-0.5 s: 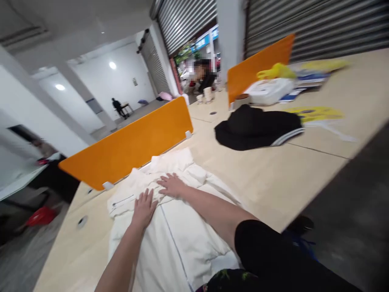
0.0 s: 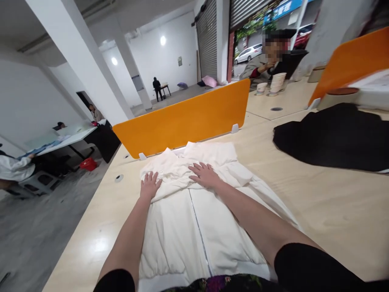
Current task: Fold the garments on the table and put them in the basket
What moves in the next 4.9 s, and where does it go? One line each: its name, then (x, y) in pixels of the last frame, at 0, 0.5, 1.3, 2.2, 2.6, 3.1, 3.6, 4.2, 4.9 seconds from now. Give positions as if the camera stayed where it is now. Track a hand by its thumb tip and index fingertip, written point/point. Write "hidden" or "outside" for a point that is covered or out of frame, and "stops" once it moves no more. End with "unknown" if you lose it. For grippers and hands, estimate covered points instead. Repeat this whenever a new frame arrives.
white zip-up jacket: (199, 204) (199, 207) (203, 218) (202, 222) outside (195, 207) (199, 202) stops
left hand: (161, 180)/(157, 173) (178, 206)/(173, 191) outside/(174, 264) outside/(152, 290) outside (122, 186)/(124, 189) (136, 181)/(139, 182) (172, 188)/(171, 179) (168, 189)/(163, 181)
right hand: (190, 176)/(189, 167) (195, 185)/(192, 174) (271, 270)/(253, 236) (324, 273)/(299, 259) outside (239, 153)/(241, 156) (229, 156)/(232, 162) (197, 174)/(195, 167) unknown

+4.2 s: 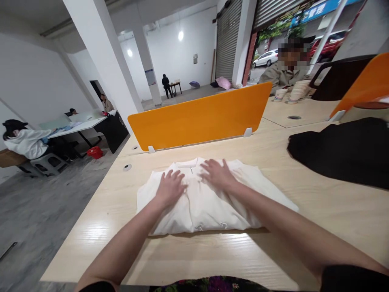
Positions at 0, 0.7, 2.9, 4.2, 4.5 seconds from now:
white zip-up jacket: (207, 201) (205, 199) (161, 200) (169, 225) (169, 227)
left hand: (180, 180)/(179, 172) (175, 181)/(170, 173) (193, 250)/(183, 218) (134, 202)/(137, 206) (133, 202)/(130, 200)

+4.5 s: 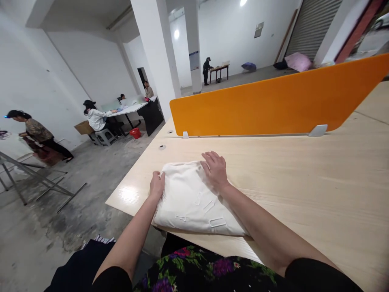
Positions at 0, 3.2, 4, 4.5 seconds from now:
black cardigan with white-striped cuffs: outside outside (335, 190) (312, 204)
left hand: (164, 172)/(162, 171) (236, 189)/(235, 189) (244, 194)/(232, 176) (213, 188)/(210, 172)

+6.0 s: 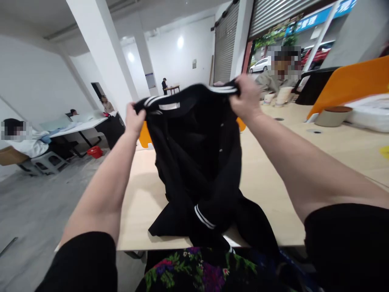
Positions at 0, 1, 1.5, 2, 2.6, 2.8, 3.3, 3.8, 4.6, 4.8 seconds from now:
black cardigan with white-striped cuffs: (201, 162) (199, 186) (199, 189) (204, 208) (205, 202) (205, 202) (204, 207) (196, 205) (198, 199) (201, 201)
left hand: (148, 120)/(142, 113) (116, 172)/(114, 173) (171, 221)/(169, 223) (150, 251)/(147, 253) (182, 273)/(190, 277) (171, 276)/(174, 279) (163, 223)/(160, 220) (144, 210)/(146, 207) (173, 175)/(171, 169) (172, 175)/(170, 170)
right hand: (234, 94)/(231, 91) (269, 144)/(264, 139) (247, 225)/(240, 217) (278, 256)/(270, 246) (236, 274)/(228, 279) (241, 265)/(231, 268) (258, 215)/(258, 208) (248, 197)/(252, 192) (219, 172)/(218, 172) (230, 172)/(230, 169)

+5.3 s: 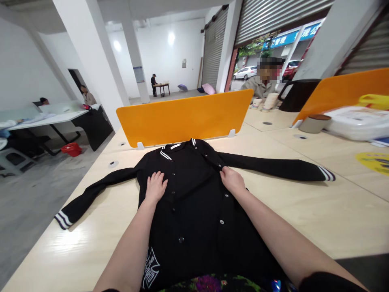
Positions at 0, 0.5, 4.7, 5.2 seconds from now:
black cardigan with white-striped cuffs: (194, 209) (194, 209) (210, 172) (210, 172)
right hand: (221, 172)/(221, 174) (213, 166)/(215, 165) unknown

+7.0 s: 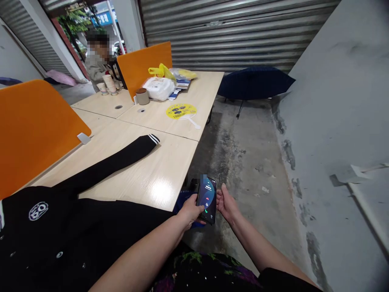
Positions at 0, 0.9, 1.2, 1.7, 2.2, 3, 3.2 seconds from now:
smartphone: (208, 199) (209, 198) (211, 197) (210, 195) (206, 194) (199, 190) (199, 190)
left hand: (209, 207)/(205, 197) (213, 209)/(205, 198) (210, 196)/(208, 200) (205, 189)/(207, 189) (202, 187)/(204, 192) (194, 184)/(197, 191) (195, 185)/(198, 192)
right hand: (219, 183)/(215, 195) (213, 188)/(210, 192) (217, 189)/(213, 186) (206, 199)/(208, 185) (226, 191)/(221, 184) (202, 209)/(197, 198) (202, 206)/(198, 201)

